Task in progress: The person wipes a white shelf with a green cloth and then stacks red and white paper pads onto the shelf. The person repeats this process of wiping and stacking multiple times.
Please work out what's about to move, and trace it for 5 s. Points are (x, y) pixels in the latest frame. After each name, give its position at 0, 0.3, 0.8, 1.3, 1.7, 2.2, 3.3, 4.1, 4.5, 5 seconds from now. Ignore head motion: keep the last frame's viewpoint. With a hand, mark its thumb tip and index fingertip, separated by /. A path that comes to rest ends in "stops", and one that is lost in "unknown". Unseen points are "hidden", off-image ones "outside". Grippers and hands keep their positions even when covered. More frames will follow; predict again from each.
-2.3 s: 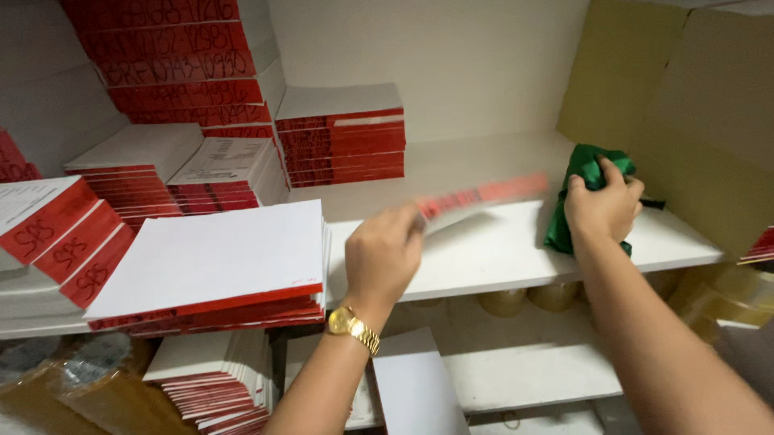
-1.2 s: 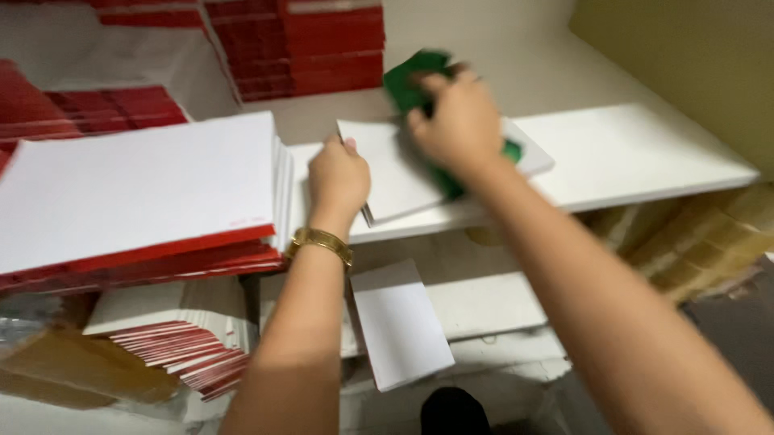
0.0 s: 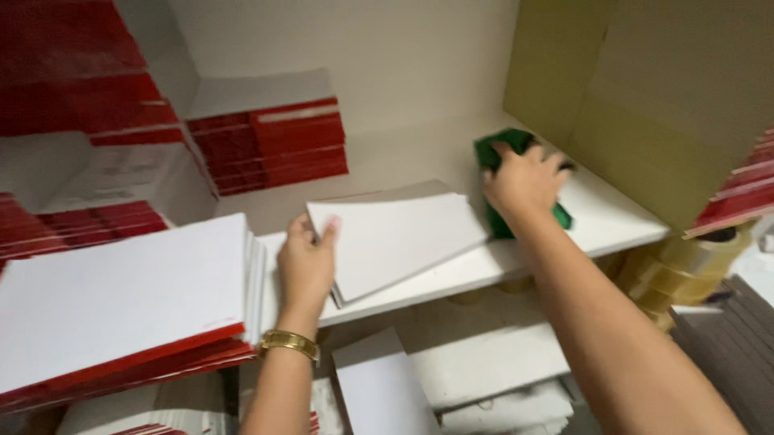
green cloth: (514, 179) (542, 172) (542, 172) (542, 172) (542, 172) (551, 184) (509, 150) (536, 185) (349, 217) (527, 195)
white paper pad with red spine: (399, 242) (401, 230) (276, 26) (259, 90) (245, 90) (259, 90) stops
white paper pad with red spine: (121, 302) (121, 302) (121, 302) (121, 302) (121, 302) (121, 302) (399, 242) (404, 240) (423, 237) (402, 241)
left hand: (331, 224)/(312, 216) (317, 220)/(297, 197) (306, 208)/(281, 206) (304, 205)/(286, 205) (298, 211)/(286, 210) (359, 308)/(369, 268) (479, 267)/(466, 252) (329, 259)/(311, 243) (341, 267)/(321, 233) (326, 260)/(310, 241)
right hand: (485, 172)/(494, 149) (379, 201)/(361, 155) (259, 14)/(244, 12) (234, 109)/(224, 96) (287, 92)/(280, 55) (503, 192)/(506, 174) (475, 165)/(479, 109) (496, 199)/(487, 171) (308, 236)/(302, 204) (490, 199)/(489, 171)

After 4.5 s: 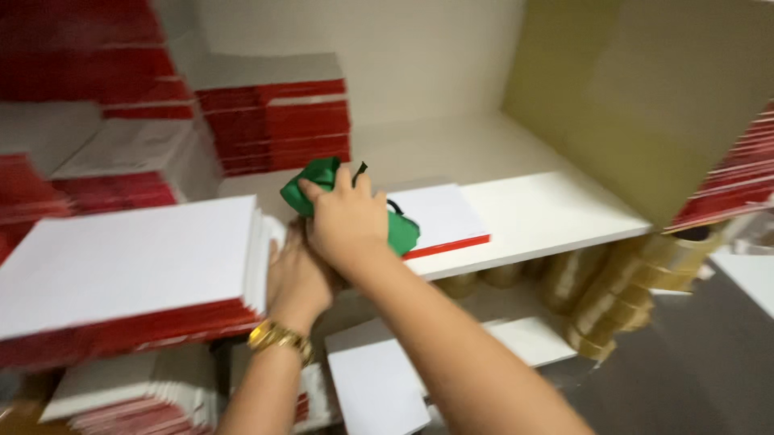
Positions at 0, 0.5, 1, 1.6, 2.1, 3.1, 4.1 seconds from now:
green cloth: (345, 205) (519, 190) (381, 192) (506, 187) (520, 188) (482, 197) (431, 135)
white paper pad with red spine: (417, 224) (397, 227) (397, 233) (402, 237) (403, 238) (368, 229) (375, 222)
left hand: (338, 249)/(319, 217) (325, 241)/(308, 224) (325, 246)/(308, 225) (416, 293)/(352, 238) (437, 288)/(428, 253) (412, 226)/(412, 208) (318, 226)/(298, 231)
right hand: (309, 217)/(303, 186) (480, 191)/(480, 165) (353, 185)/(357, 186) (464, 190)/(466, 164) (487, 179)/(500, 154) (457, 183)/(468, 159) (401, 135)/(419, 109)

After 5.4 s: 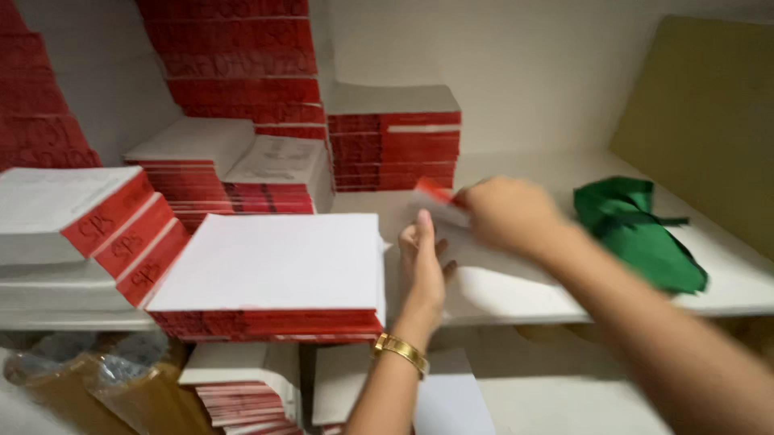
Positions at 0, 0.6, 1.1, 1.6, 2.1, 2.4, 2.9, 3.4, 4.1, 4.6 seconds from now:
green cloth: (635, 232) (635, 232) (635, 232) (635, 232) (615, 241) (610, 241) (618, 247) (461, 240) (554, 205) (611, 249)
white paper pad with red spine: (466, 215) (406, 103) (392, 101) stops
white paper pad with red spine: (276, 262) (276, 262) (276, 262) (276, 262) (276, 262) (280, 277) (452, 273) (514, 273) (510, 273) (505, 273)
left hand: (422, 211)/(430, 228) (452, 247)/(446, 228) (465, 257)/(461, 237) (464, 251)/(457, 236) (495, 332)/(502, 299) (418, 354)/(342, 293) (538, 299)/(532, 281) (431, 293)/(408, 261) (436, 269)/(429, 247) (433, 265)/(430, 250)
right hand: (475, 222)/(472, 213) (422, 112)/(422, 116) (380, 143)/(377, 120) (453, 142)/(450, 119) (571, 229)/(631, 189) (573, 234)/(625, 207) (592, 236)/(624, 209) (450, 240)/(467, 189) (526, 201)/(531, 180) (586, 237)/(604, 208)

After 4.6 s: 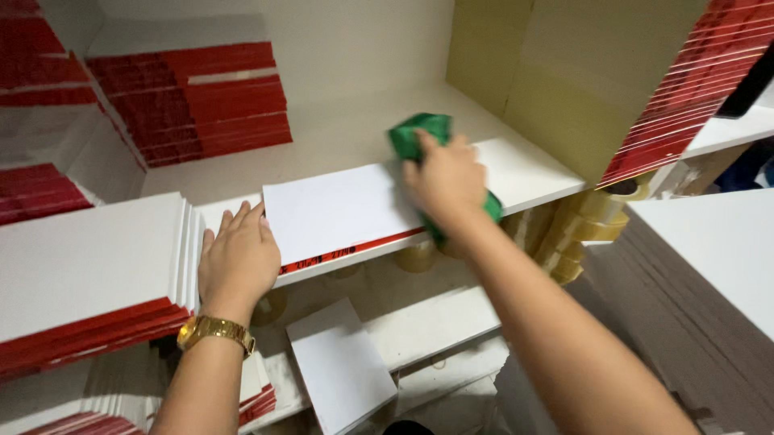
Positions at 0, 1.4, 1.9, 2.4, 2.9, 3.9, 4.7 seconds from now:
green cloth: (438, 172) (484, 156) (481, 155) (468, 152) (304, 184) (413, 179) (399, 157)
white paper pad with red spine: (345, 215) (345, 216) (299, 104) (347, 203) (350, 206) (331, 211) (332, 210)
left hand: (261, 223)/(264, 208) (425, 249)/(387, 207) (268, 76)/(263, 73) (282, 223)/(238, 213) (244, 227)/(250, 224) (247, 223)/(253, 221) (250, 224)/(249, 216)
right hand: (407, 164)/(419, 133) (453, 151)/(467, 126) (452, 152)/(466, 126) (444, 144)/(460, 114) (280, 188)/(286, 160) (387, 171)/(392, 146) (376, 151)/(378, 134)

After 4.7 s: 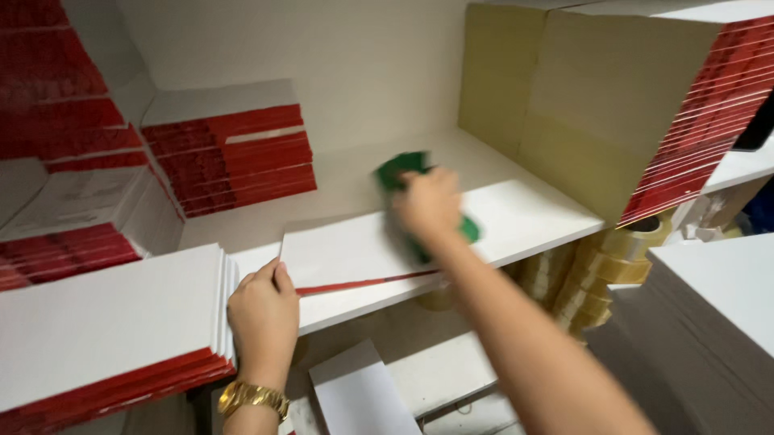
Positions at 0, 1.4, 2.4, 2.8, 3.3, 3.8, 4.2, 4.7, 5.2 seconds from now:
green cloth: (421, 202) (414, 193) (414, 193) (414, 193) (456, 190) (469, 223) (412, 191) (365, 242) (304, 269)
white paper pad with red spine: (357, 254) (247, 105) (212, 95) (219, 98) stops
white paper pad with red spine: (106, 324) (106, 324) (106, 324) (106, 324) (85, 338) (274, 280) (371, 258) (376, 257) (385, 250)
left hand: (280, 270)/(278, 261) (307, 284)/(314, 284) (307, 288)/(310, 285) (324, 287)/(316, 282) (222, 339)/(149, 310) (318, 304)/(323, 278) (433, 292)/(411, 267) (296, 304)/(289, 283) (301, 303)/(287, 280)
right hand: (397, 195)/(399, 179) (279, 112)/(289, 107) (196, 155)/(174, 112) (189, 208)/(172, 153) (441, 207)/(460, 162) (428, 223)/(438, 178) (393, 200)/(381, 148) (341, 235)/(335, 206) (293, 254)/(281, 231)

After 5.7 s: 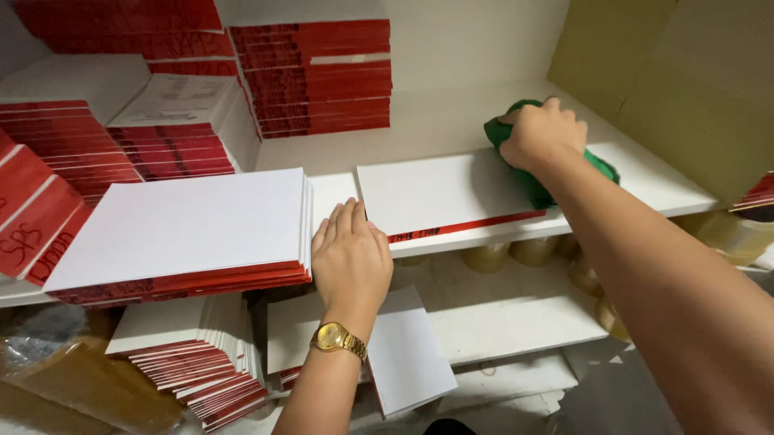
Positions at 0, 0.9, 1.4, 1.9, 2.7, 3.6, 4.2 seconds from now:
green cloth: (544, 155) (582, 175) (584, 172) (595, 169) (507, 146) (471, 165) (605, 155)
white paper pad with red spine: (447, 196) (449, 193) (398, 58) (444, 187) (428, 191) (443, 189) (449, 188)
left hand: (368, 225)/(359, 205) (392, 182)/(370, 192) (416, 100)/(416, 50) (437, 200)/(443, 180) (368, 210)/(353, 193) (373, 205)/(361, 189) (373, 208)/(362, 192)
right hand: (499, 141)/(499, 117) (538, 163)/(532, 144) (536, 170)/(540, 140) (555, 157)/(569, 126) (465, 147)/(473, 133) (428, 165)/(426, 142) (546, 149)/(543, 138)

